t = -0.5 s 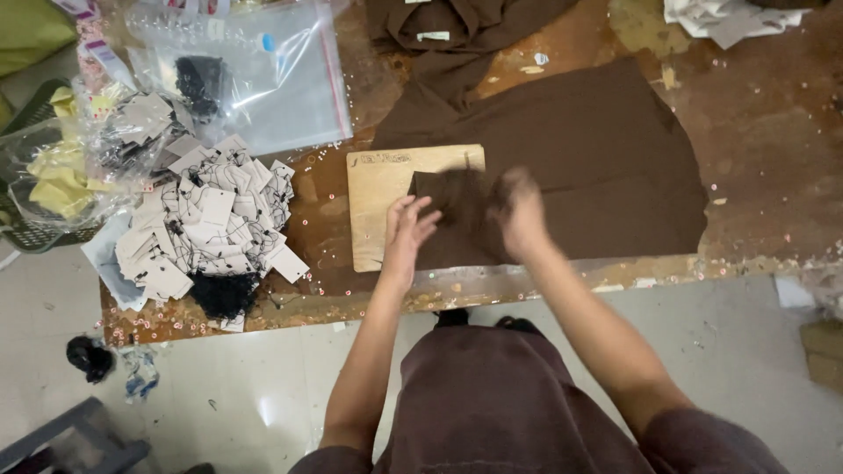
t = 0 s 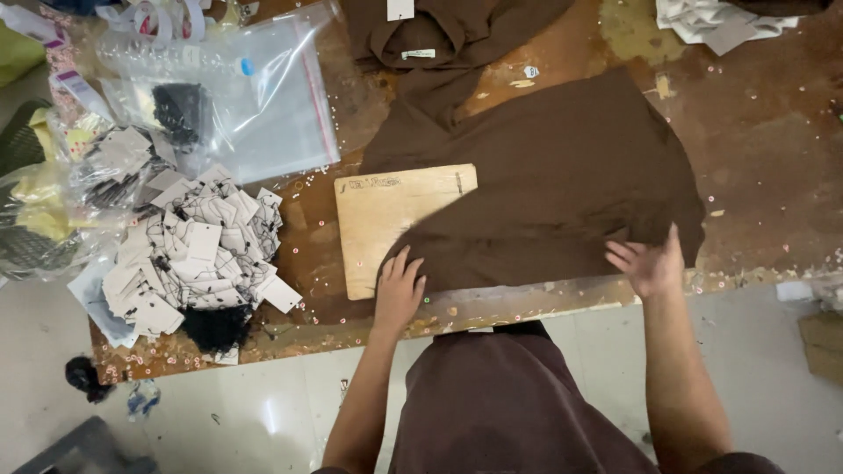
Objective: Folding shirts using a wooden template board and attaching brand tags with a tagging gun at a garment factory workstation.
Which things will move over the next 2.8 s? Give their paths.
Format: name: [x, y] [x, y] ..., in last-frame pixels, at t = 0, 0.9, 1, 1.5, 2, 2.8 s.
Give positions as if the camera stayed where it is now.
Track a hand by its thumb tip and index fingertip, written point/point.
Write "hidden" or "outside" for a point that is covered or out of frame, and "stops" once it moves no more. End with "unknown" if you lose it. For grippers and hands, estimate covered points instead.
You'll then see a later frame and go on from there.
brown long-sleeved shirt: [553, 198] [538, 165] [537, 189] [530, 215] [527, 223] [511, 240]
left hand: [422, 279]/[420, 261] [399, 136]/[392, 137] [400, 184]/[391, 177] [406, 235]/[404, 230] [411, 236]/[404, 235] [411, 281]/[392, 257]
right hand: [675, 222]/[657, 240] [607, 97]/[606, 88] [626, 155]/[627, 143] [539, 130]/[533, 118] [552, 288]/[537, 292] [422, 200]/[427, 178]

